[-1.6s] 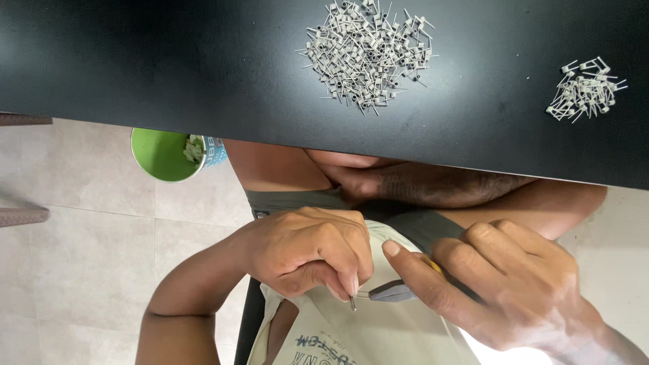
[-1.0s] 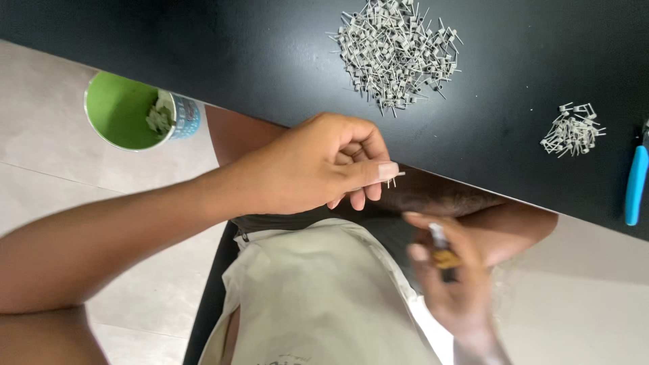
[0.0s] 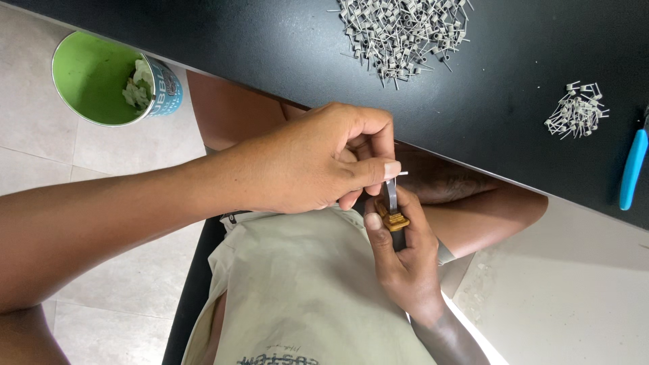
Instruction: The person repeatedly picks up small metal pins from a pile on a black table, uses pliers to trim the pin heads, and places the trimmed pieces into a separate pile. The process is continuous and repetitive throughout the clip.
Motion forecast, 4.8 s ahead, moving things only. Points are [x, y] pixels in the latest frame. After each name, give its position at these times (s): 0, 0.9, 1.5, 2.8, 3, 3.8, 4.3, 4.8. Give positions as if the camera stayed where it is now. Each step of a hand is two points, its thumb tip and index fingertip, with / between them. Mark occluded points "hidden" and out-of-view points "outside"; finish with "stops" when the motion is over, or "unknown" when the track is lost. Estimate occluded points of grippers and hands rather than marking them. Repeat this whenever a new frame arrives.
pliers with yellow and black handles: [396, 217] [394, 224] [507, 228] [489, 76] [494, 79] [560, 205] [452, 207] [423, 201]
yellow-handled metal rod tool: [399, 173] [387, 180] [454, 169] [396, 164] [394, 161] [426, 182] [379, 160] [374, 169]
small wire coil with two leads: [391, 177] [382, 185] [446, 172] hidden hidden hidden hidden hidden
small wire coil with two leads: hidden hidden hidden hidden hidden [490, 174] [427, 143] [422, 153]
left hand: [397, 169]/[377, 181] [390, 176]/[367, 184] [438, 156]/[427, 171] [440, 164]/[425, 186] [440, 170]/[428, 190] [459, 200]/[494, 160] [416, 163]/[417, 148] [407, 167]/[407, 160]
right hand: [373, 217]/[375, 192] [374, 221]/[376, 192] [476, 226]/[481, 185] [462, 56]/[473, 51] [476, 60]/[480, 64] [485, 177]/[504, 179] [428, 203]/[451, 165] [407, 190]/[414, 158]

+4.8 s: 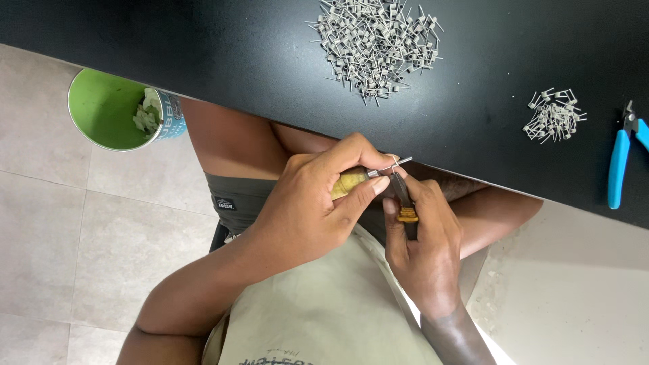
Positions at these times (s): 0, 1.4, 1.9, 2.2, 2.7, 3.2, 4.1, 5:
pliers with yellow and black handles: [407, 209] [444, 284] [439, 269] [454, 236] [423, 233] [435, 227] [439, 219] [436, 237]
yellow-handled metal rod tool: [353, 181] [377, 315] [389, 308] [409, 183] [413, 188] [409, 188] [400, 188] [403, 210]
small wire coil with two leads: [394, 165] [387, 313] [404, 302] [408, 258] [414, 193] [411, 191] [407, 182] [407, 213]
left hand: [382, 179]/[383, 172] [396, 313]/[363, 344] [392, 284]/[345, 340] [403, 186]/[416, 197] [402, 191]/[402, 204] [403, 182]/[391, 215] [404, 174]/[393, 198] [380, 200]/[379, 193]
right hand: [392, 199]/[396, 170] [449, 281]/[413, 250] [427, 248]/[413, 235] [428, 226]/[426, 206] [402, 220]/[401, 200] [410, 214]/[411, 201] [419, 202]/[413, 186] [450, 200]/[425, 188]

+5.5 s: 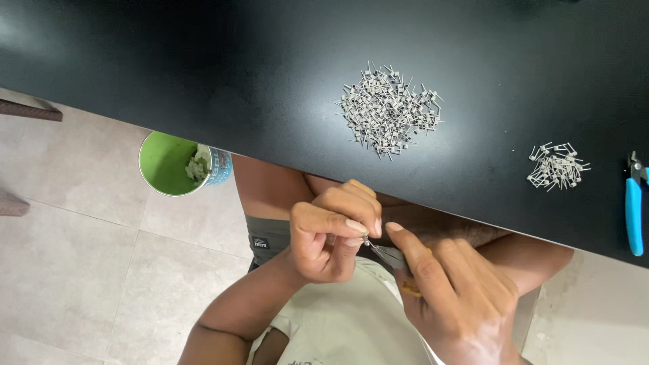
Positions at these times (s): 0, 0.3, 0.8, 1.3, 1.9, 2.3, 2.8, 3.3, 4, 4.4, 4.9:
pliers with yellow and black handles: [404, 278] [405, 261] [405, 263] [406, 265] [436, 279] [411, 286] [404, 285] [400, 289] [409, 304] [458, 289] [414, 261]
yellow-handled metal rod tool: [365, 240] [365, 253] [368, 259] [372, 262] [371, 272] [374, 271] [373, 270] [360, 271] [362, 308] [389, 234] [411, 214]
small wire coil with two leads: [368, 243] [367, 252] [369, 258] [373, 261] [371, 268] [375, 264] [374, 264] [361, 265] [369, 301] [388, 238] [408, 218]
left hand: [358, 234]/[363, 237] [351, 243]/[358, 246] [353, 252]/[365, 253] [356, 253]/[365, 255] [365, 252]/[369, 265] [371, 262]/[365, 263] [361, 258]/[364, 262] [354, 252]/[353, 260] [360, 292]/[364, 290] [390, 233]/[387, 240] [413, 211]/[396, 227]
right hand: [399, 271]/[396, 224] [426, 243]/[399, 218] [412, 240]/[392, 219] [412, 238]/[395, 220] [447, 262]/[420, 232] [421, 268]/[398, 240] [409, 267]/[390, 238] [418, 264]/[390, 244] [416, 271]/[398, 262] [440, 253]/[427, 250] [396, 264]/[395, 238]

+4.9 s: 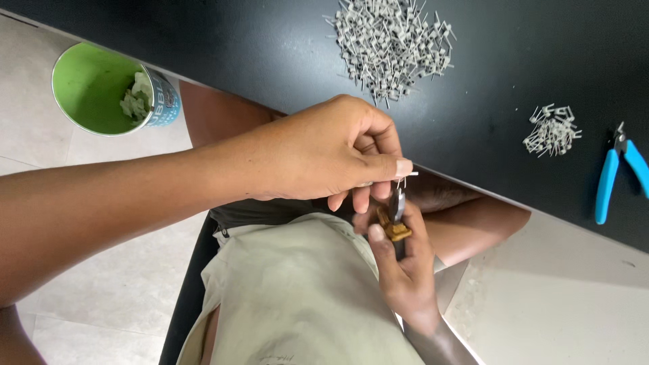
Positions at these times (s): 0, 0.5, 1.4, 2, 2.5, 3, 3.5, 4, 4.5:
pliers with yellow and black handles: [396, 225] [394, 224] [389, 231] [486, 233] [550, 229] [487, 149] [467, 135] [542, 220] [518, 221]
yellow-handled metal rod tool: [409, 173] [400, 182] [389, 186] [428, 182] [391, 122] [342, 130] [355, 207] [395, 183] [402, 198]
small wire coil with two leads: [403, 178] [393, 185] [383, 191] [420, 184] [501, 140] hidden hidden hidden hidden
left hand: [411, 170]/[389, 189] [402, 176]/[384, 188] [391, 179]/[369, 190] [412, 167]/[403, 183] [442, 139]/[418, 164] [394, 143]/[374, 157] [402, 224]/[390, 225] [417, 185]/[450, 164] [433, 214]/[459, 188]
right hand: [377, 228]/[377, 199] [373, 225]/[375, 198] [369, 230]/[370, 204] [454, 233]/[454, 195] [533, 194]/[548, 198] [505, 107]/[486, 102] [438, 109]/[450, 109] [489, 183]/[498, 179] [456, 196]/[499, 196]

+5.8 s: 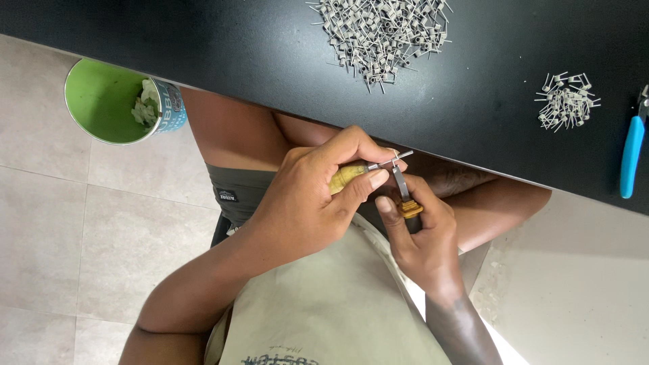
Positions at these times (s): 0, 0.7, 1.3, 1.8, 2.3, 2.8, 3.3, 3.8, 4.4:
pliers with yellow and black handles: [409, 204] [414, 216] [424, 226] [470, 289] [441, 275] [472, 220] [431, 221] [441, 219] [448, 216]
yellow-handled metal rod tool: [352, 175] [349, 177] [357, 185] [367, 242] [379, 309] [417, 182] [420, 176] [419, 177] [383, 208]
small wire coil with two leads: [396, 159] [394, 173] [405, 183] [399, 238] [393, 302] [407, 242] [422, 182] stops
left hand: [381, 171]/[386, 165] [395, 163]/[385, 194] [400, 174]/[394, 194] [395, 306]/[382, 326] [390, 296]/[363, 336] [420, 187]/[432, 200] [412, 182]/[407, 199] [410, 171]/[397, 205] [418, 173]/[399, 222]
right hand: [385, 196]/[383, 176] [390, 210]/[391, 189] [401, 217]/[401, 197] [437, 282]/[420, 253] [436, 240]/[412, 236] [441, 213]/[444, 192] [410, 210]/[406, 186] [418, 206]/[416, 189] [428, 203]/[418, 190]

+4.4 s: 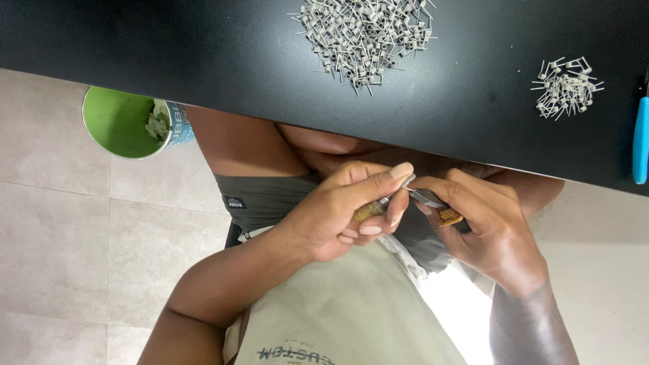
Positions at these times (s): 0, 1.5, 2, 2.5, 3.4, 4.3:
pliers with yellow and black handles: [445, 212] [416, 238] [401, 227] [395, 234] [396, 239] [408, 241]
yellow-handled metal rod tool: [373, 209] [357, 222] [350, 233] [351, 238] [352, 242] [355, 242]
small wire coil with two leads: [407, 184] [361, 220] [353, 229] [354, 236] stops
left hand: [406, 171]/[391, 222] [346, 210]/[354, 212] [333, 222]/[348, 228] [335, 230]/[347, 228] [336, 226]/[345, 230] [334, 229]/[353, 231]
right hand: [425, 200]/[413, 188] [442, 207]/[396, 181] [427, 197]/[385, 174] [409, 198]/[378, 179] [400, 214]/[379, 182] [397, 227]/[388, 193]

